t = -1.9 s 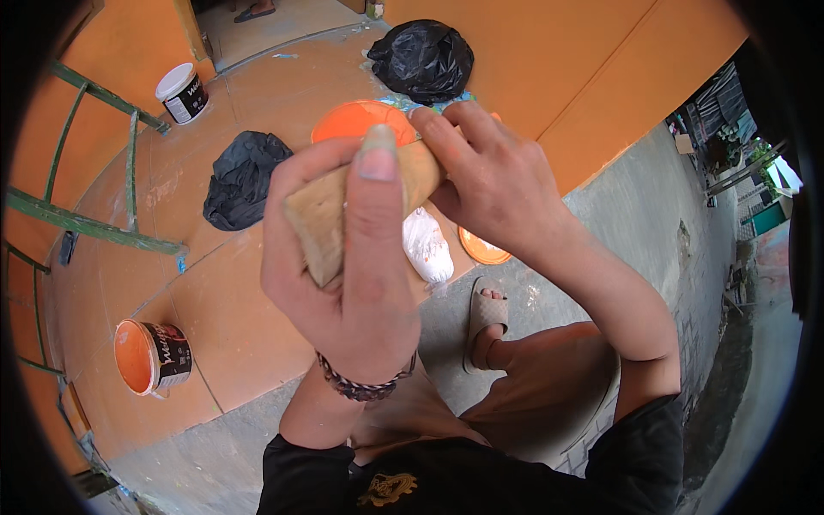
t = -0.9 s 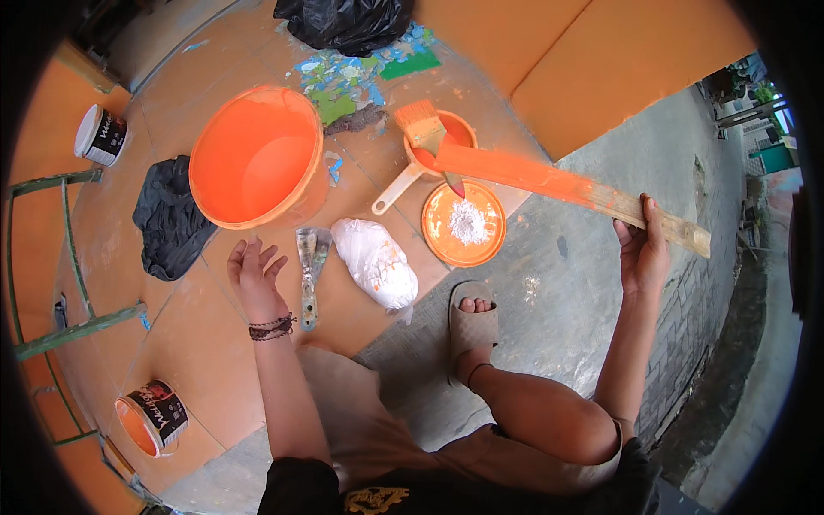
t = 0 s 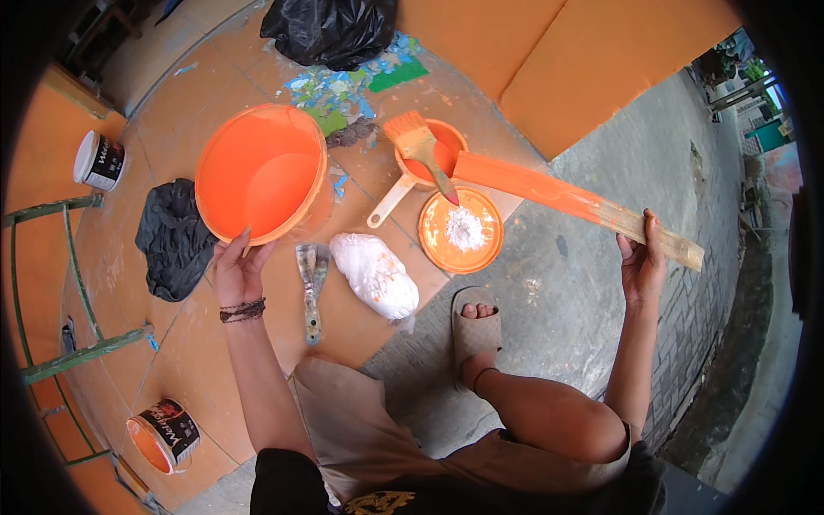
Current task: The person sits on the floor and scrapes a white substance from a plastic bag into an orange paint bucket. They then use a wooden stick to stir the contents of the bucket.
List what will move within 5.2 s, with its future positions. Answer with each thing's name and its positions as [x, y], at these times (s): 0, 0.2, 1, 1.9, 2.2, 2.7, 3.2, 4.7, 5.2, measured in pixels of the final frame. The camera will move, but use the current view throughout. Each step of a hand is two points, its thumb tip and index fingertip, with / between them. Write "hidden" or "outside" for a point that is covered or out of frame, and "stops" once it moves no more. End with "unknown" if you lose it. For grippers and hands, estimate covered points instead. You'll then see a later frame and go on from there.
paint-coated wooden stick: [586, 205] [598, 201] [474, 154] [279, 166] [172, 221] [181, 188] [143, 219] [164, 187] [155, 175]
large orange paint bucket: [263, 175] [265, 170] [282, 174] [259, 195] [239, 223] [208, 208] stops
left hand: [243, 231]/[239, 219] [243, 224]/[240, 216] [241, 240]/[228, 228] [229, 270]/[212, 261] [218, 276]/[207, 266] [198, 260]/[193, 255] [182, 277]/[196, 272] unknown
right hand: [654, 220]/[644, 210] [660, 222]/[652, 212] [562, 139]/[551, 119] [271, 169]/[277, 147] [165, 245]/[157, 237] [172, 191]/[180, 176] [139, 240]/[147, 225] [158, 207]/[167, 193] [150, 189]/[158, 177]

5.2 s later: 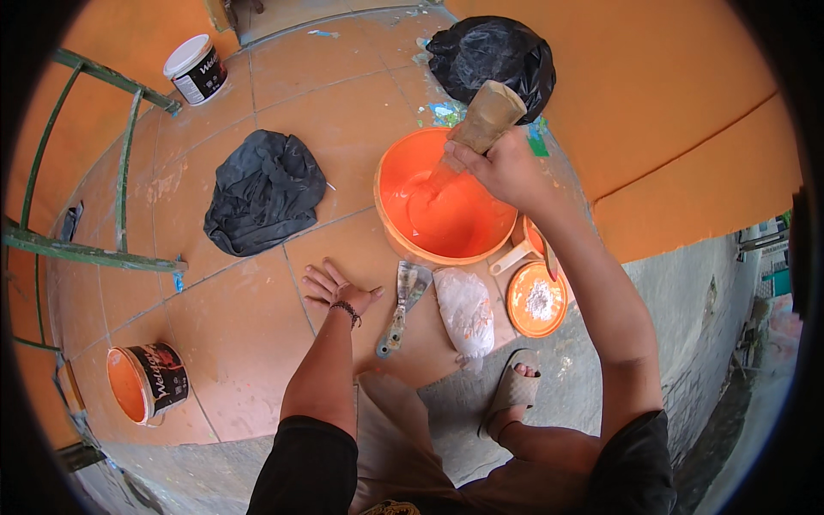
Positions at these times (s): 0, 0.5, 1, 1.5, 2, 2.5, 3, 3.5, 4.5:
paint-coated wooden stick: [466, 144] [445, 169] [501, 157] [433, 158] [499, 184] [474, 148] [456, 177] [525, 162] [543, 339]
large orange paint bucket: [444, 200] [444, 200] [444, 200] [444, 200] [444, 200] [444, 200] [444, 200] [444, 200] [464, 257]
right hand: [455, 151]/[459, 146] [425, 195]/[445, 186] [484, 161]/[489, 154] [420, 177]/[440, 178] [476, 195]/[487, 190] [460, 151]/[467, 149] [438, 198]/[455, 200] [509, 165]/[515, 162] [553, 362]/[549, 354]

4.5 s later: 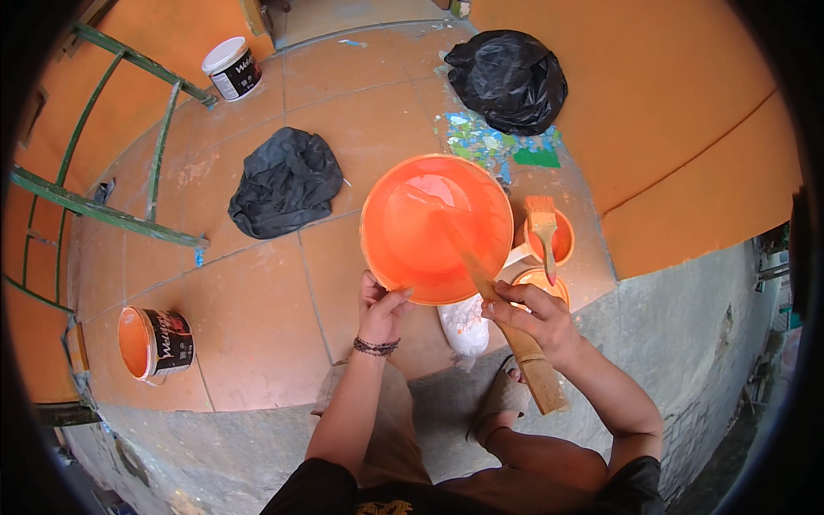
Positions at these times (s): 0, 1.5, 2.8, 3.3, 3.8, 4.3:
paint-coated wooden stick: [489, 294] [550, 228] [534, 197] [536, 147] [503, 190] [529, 195]
large orange paint bucket: [436, 229] [454, 208] [470, 172] [466, 179] [463, 176] [459, 173]
left hand: [404, 288]/[390, 272] [413, 250]/[407, 239] [426, 149]/[425, 137] [419, 155]/[422, 142] [414, 154]/[417, 141] [409, 152]/[409, 142]
right hand: [502, 322]/[493, 308] [547, 232]/[546, 219] [517, 203]/[516, 191] [534, 144]/[533, 140] [506, 188]/[505, 182] [514, 198]/[515, 186]

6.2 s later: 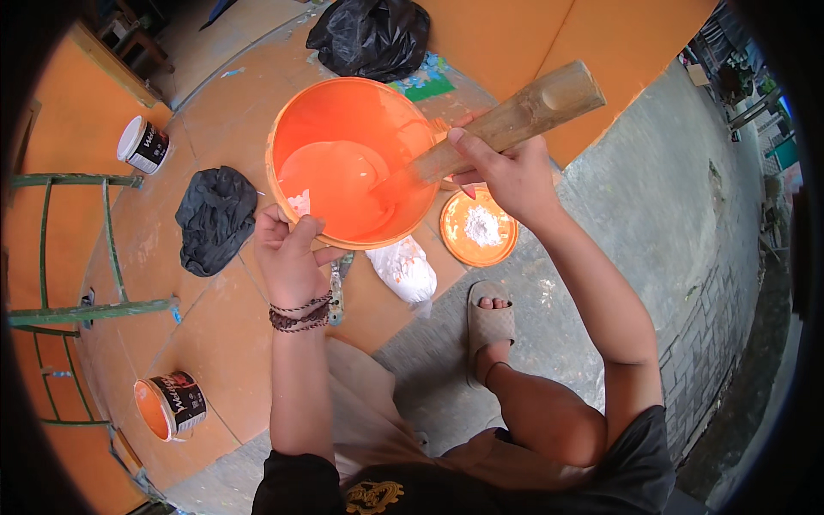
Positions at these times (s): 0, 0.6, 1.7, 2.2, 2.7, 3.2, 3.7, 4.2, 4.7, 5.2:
paint-coated wooden stick: [470, 145] [562, 192] [630, 228] [628, 226] [628, 227] [626, 227] [628, 223] [631, 224] [629, 218] [557, 154]
large orange paint bucket: [353, 162] [392, 188] [410, 184] [406, 182] [402, 183] [401, 183] [403, 184] [405, 185] [404, 184] [370, 181]
left hand: [314, 214]/[302, 205] [359, 244]/[339, 232] [373, 232]/[363, 226] [368, 232]/[357, 223] [368, 231]/[353, 222] [368, 232]/[353, 221] [371, 233]/[356, 222] [374, 236]/[358, 225] [372, 235]/[358, 223] [338, 236]/[325, 222]
right hand: [454, 132]/[459, 126] [628, 176]/[616, 170] [668, 224]/[663, 217] [661, 222]/[659, 212] [660, 225]/[660, 215] [660, 224]/[659, 214] [662, 221]/[659, 213] [663, 221]/[662, 210] [665, 213]/[660, 207] [631, 152]/[619, 145]

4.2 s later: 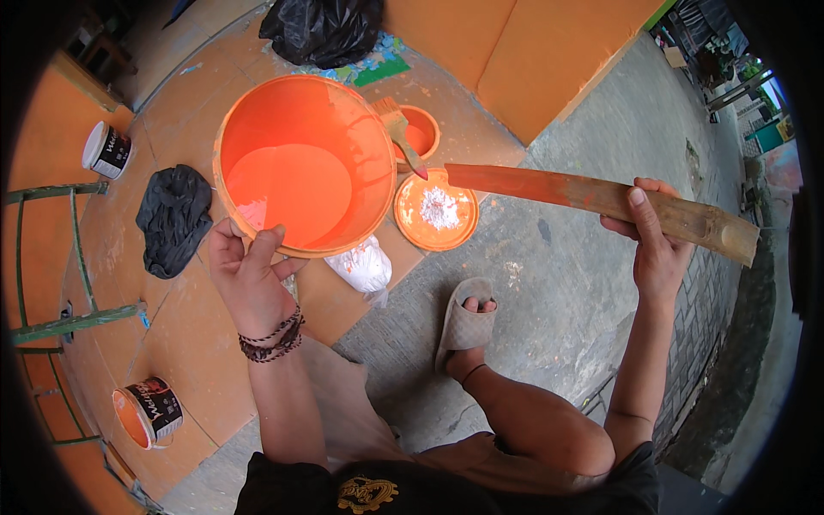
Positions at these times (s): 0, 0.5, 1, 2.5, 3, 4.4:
paint-coated wooden stick: [596, 194] [594, 189] [489, 110] [482, 170] hidden [462, 165]
large orange paint bucket: [304, 165] [303, 163] [262, 164] [273, 170] [292, 178] [270, 183]
left hand: [270, 226]/[255, 214] [268, 224]/[255, 213] [234, 229]/[223, 214] [248, 239]/[231, 223] [258, 249]/[243, 234] [240, 250]/[231, 234]
right hand: [639, 190]/[637, 176] [641, 180]/[635, 174] [586, 97]/[572, 93] [575, 155]/[562, 154] unknown

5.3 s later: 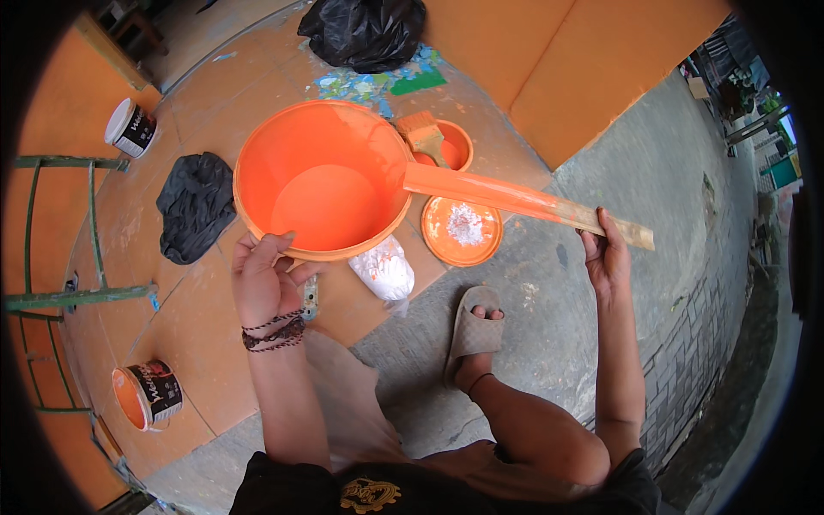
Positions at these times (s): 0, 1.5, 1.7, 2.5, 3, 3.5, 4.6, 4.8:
paint-coated wooden stick: [530, 202] [581, 239] [578, 235] [581, 218] [591, 228] [576, 209] [588, 215] [588, 214]
large orange paint bucket: [324, 180] [292, 144] [295, 142] [303, 140] stops
metal putty knife: [310, 291] [310, 291] [310, 291] [310, 291] [318, 250] [332, 239] [487, 202] [487, 203]
left hand: [282, 234]/[276, 223] [266, 184]/[270, 177] [272, 177]/[275, 171] [272, 191]/[276, 197] [324, 281]/[304, 276] [305, 282]/[295, 273] [453, 235]/[474, 220] [458, 234]/[477, 223]
right hand: [605, 212]/[595, 210] [631, 241]/[627, 235] [630, 238]/[627, 232] [629, 219]/[626, 213] [638, 227]/[637, 221] [603, 203]/[603, 198] [612, 213]/[612, 209] [612, 212]/[612, 208]

